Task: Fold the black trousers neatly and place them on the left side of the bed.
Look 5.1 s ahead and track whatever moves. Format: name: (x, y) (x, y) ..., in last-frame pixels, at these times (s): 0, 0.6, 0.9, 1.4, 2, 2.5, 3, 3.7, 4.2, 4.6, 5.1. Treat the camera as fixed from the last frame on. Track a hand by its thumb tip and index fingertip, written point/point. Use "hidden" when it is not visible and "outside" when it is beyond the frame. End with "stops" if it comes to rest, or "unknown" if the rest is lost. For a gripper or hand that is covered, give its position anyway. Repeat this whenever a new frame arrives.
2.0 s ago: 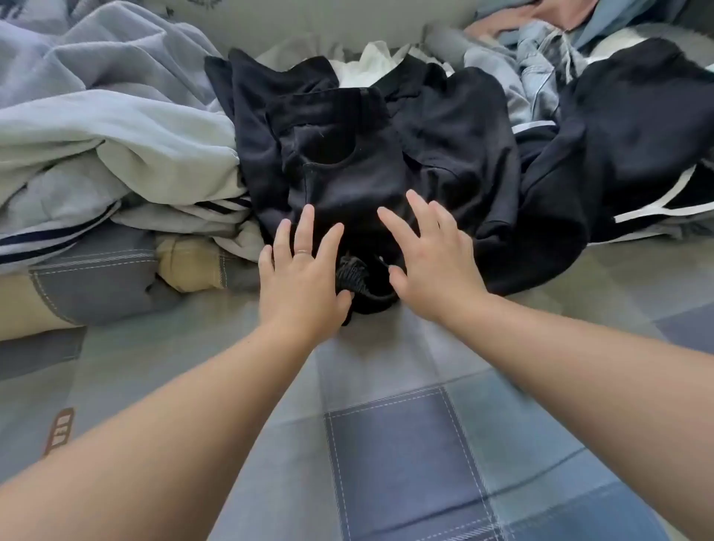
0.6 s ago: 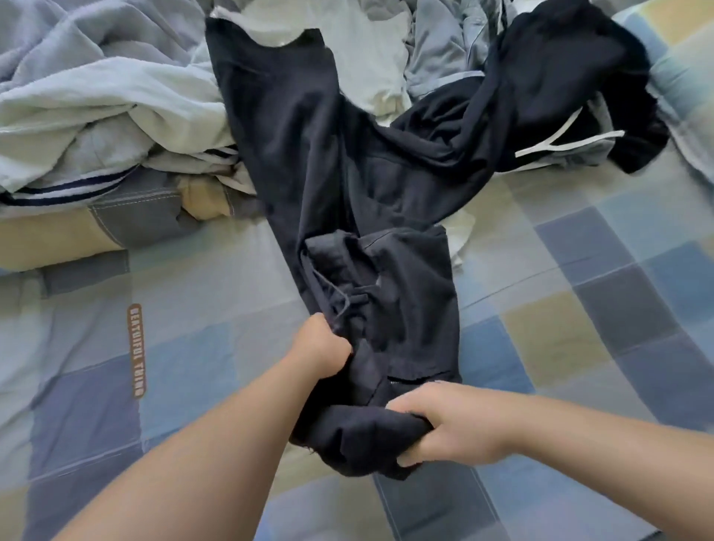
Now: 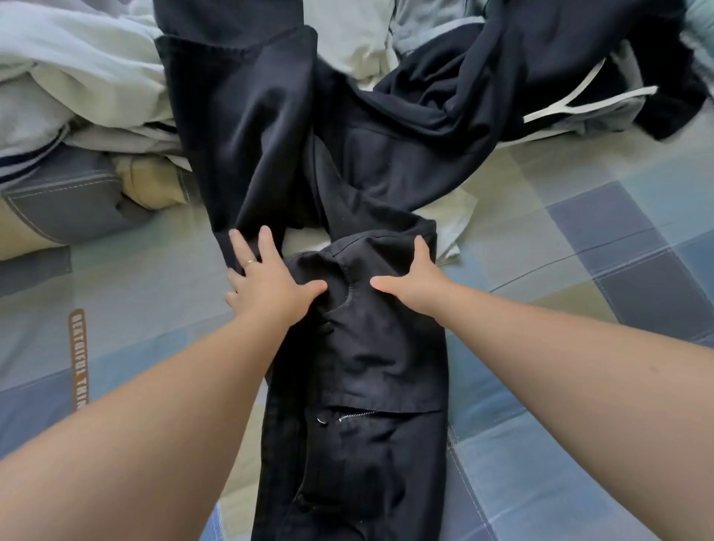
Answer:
black trousers: (351, 335) (351, 419) (347, 396) (345, 385) hidden hidden hidden hidden hidden hidden hidden
left hand: (322, 284)/(262, 230) (334, 436)/(336, 388) (304, 328)/(296, 340) (298, 316)/(293, 315) unknown
right hand: (371, 276)/(421, 234) (437, 413)/(423, 423) (387, 321)/(399, 283) (354, 281)/(354, 270) unknown

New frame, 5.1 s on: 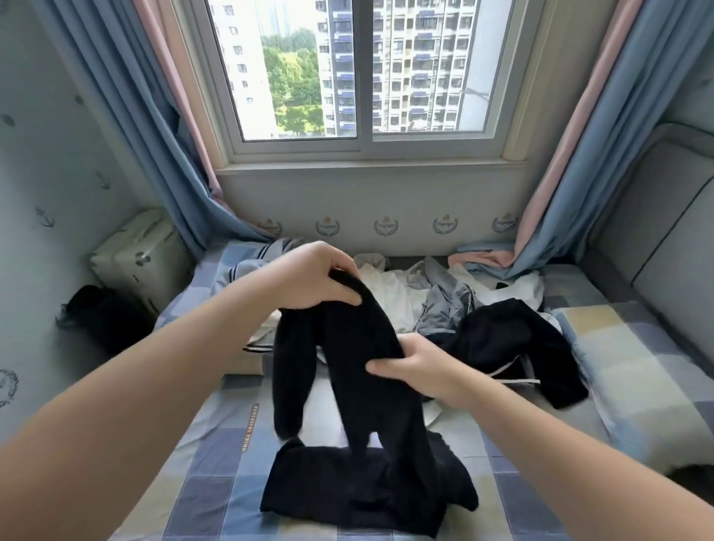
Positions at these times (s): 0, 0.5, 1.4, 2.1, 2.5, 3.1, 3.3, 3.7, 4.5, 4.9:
black trousers: (368, 390) (395, 403) (362, 382) (398, 397) (358, 411) (416, 420) (442, 416) (390, 390) (340, 426) (387, 389)
left hand: (363, 297)/(364, 289) (400, 367)/(409, 365) (337, 237)/(349, 245) (384, 332)/(394, 341) (367, 278)/(375, 285) (397, 392)/(379, 346) (401, 382)/(404, 379) (348, 265)/(361, 283) (322, 283)/(343, 320) (341, 339)/(347, 330)
right hand: (369, 372)/(362, 363) (419, 274)/(408, 263) (390, 370)/(380, 365) (455, 295)/(442, 293) (384, 399)/(397, 357) (429, 308)/(416, 309) (451, 292)/(435, 297) (425, 366)/(432, 334) (363, 274)/(368, 284) (410, 244)/(411, 258)

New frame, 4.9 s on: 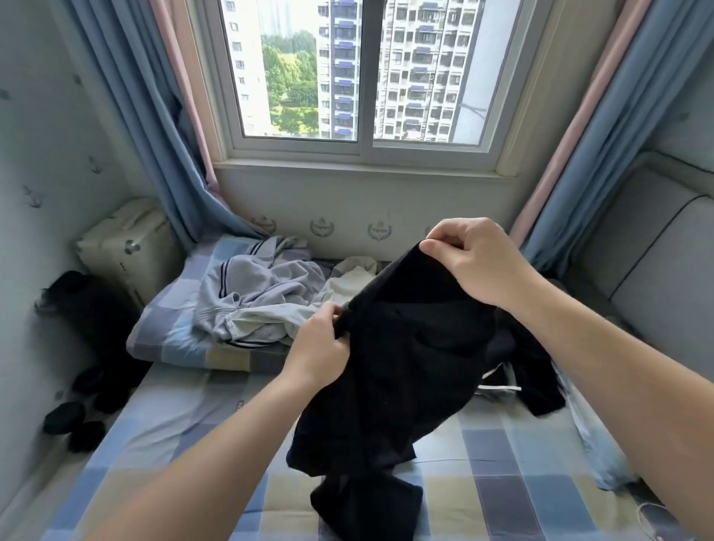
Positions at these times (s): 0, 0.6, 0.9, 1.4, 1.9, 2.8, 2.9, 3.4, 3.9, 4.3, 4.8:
black trousers: (390, 379) (398, 390) (362, 392) (362, 376) (362, 385) (371, 257) (374, 222) (376, 111) (369, 84) (374, 45) (258, 29)
left hand: (345, 331)/(351, 323) (348, 278)/(352, 290) (344, 257)/(348, 266) (257, 240)/(250, 243) (213, 294)/(223, 296) (206, 54)/(202, 64) outside outside outside outside outside
right hand: (420, 242)/(420, 255) (443, 306)/(455, 267) (393, 311)/(389, 308) (461, 297)/(447, 291) (513, 290)/(493, 274) (523, 98)/(528, 104) (540, 33)/(544, 33) outside outside outside outside

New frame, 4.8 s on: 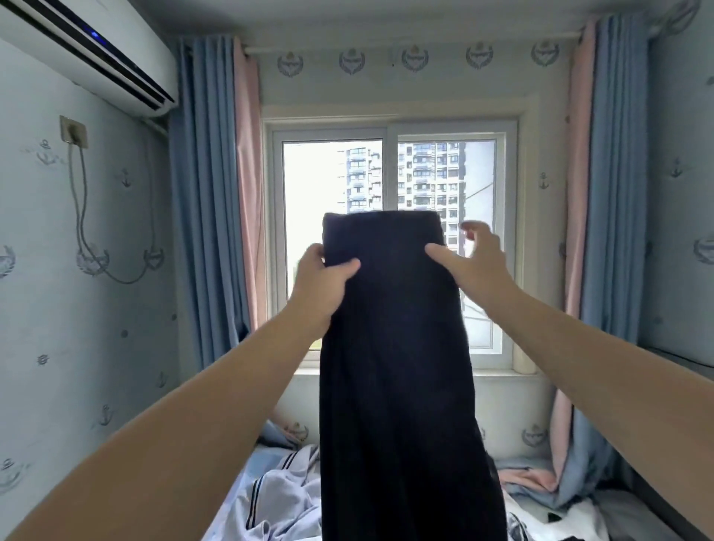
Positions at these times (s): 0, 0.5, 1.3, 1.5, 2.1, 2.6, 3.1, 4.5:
black trousers: (399, 385) (193, 364) hidden hidden outside outside outside outside
left hand: (356, 263)/(347, 251) (170, 199)/(178, 196) outside unknown
right hand: (424, 242)/(454, 230) (293, 217)/(294, 215) unknown

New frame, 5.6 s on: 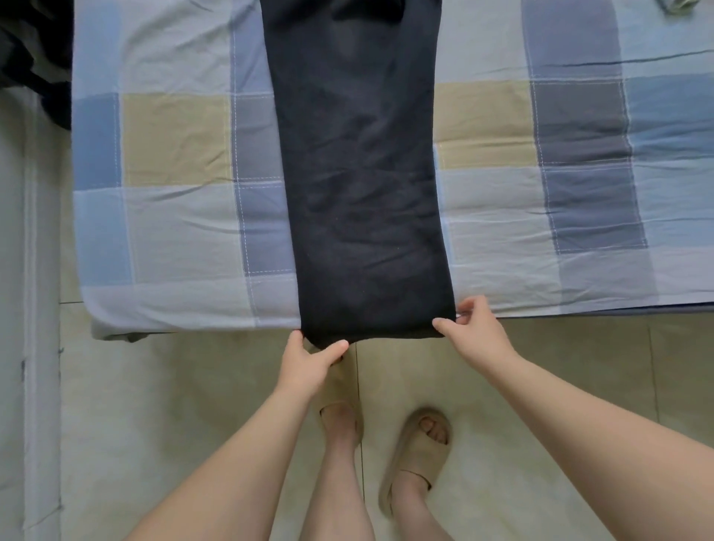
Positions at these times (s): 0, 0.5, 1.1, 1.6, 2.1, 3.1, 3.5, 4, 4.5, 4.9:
black trousers: (363, 145) (369, 194) (382, 142) outside hidden (323, 11) (361, 122) (366, 139) (364, 146) (361, 172)
left hand: (344, 340)/(320, 328) (348, 379)/(344, 368) outside/(302, 540) outside unknown
right hand: (434, 320)/(456, 308) (446, 338)/(440, 335) outside/(568, 538) unknown

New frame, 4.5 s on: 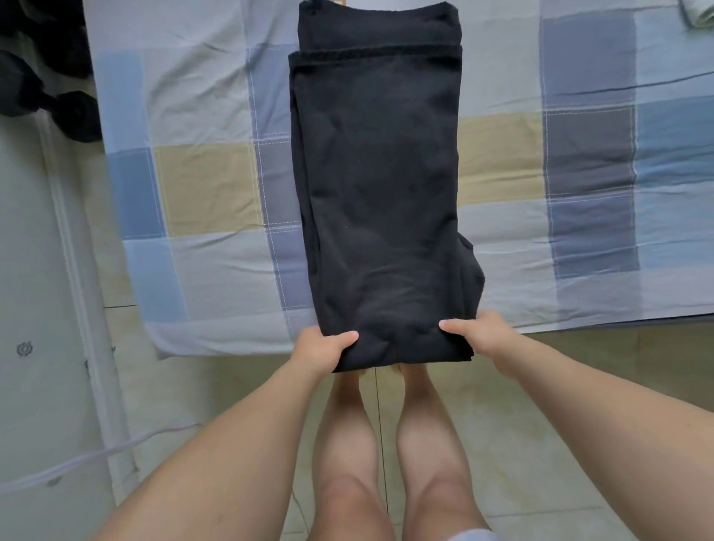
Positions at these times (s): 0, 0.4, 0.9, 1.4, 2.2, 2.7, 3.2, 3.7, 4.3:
black trousers: (385, 195) (390, 257) (405, 157) (394, 132) (387, 139) (336, 198) (198, 272) (141, 277) (141, 277)
left hand: (362, 335)/(347, 334) (359, 408)/(346, 409) (305, 147)/(309, 149) (377, 98)/(335, 42) (335, 138)/(300, 149) (270, 191)/(260, 198) (143, 280)/(142, 291) (159, 291)/(121, 282) (245, 102)/(211, 66)
right hand: (441, 326)/(448, 319) (466, 395)/(468, 390) (505, 155)/(508, 170) (416, 89)/(429, 66) (437, 147)/(463, 136) (400, 204)/(401, 209) (275, 275)/(281, 263) (303, 257)/(311, 252) (609, 194)/(604, 140)

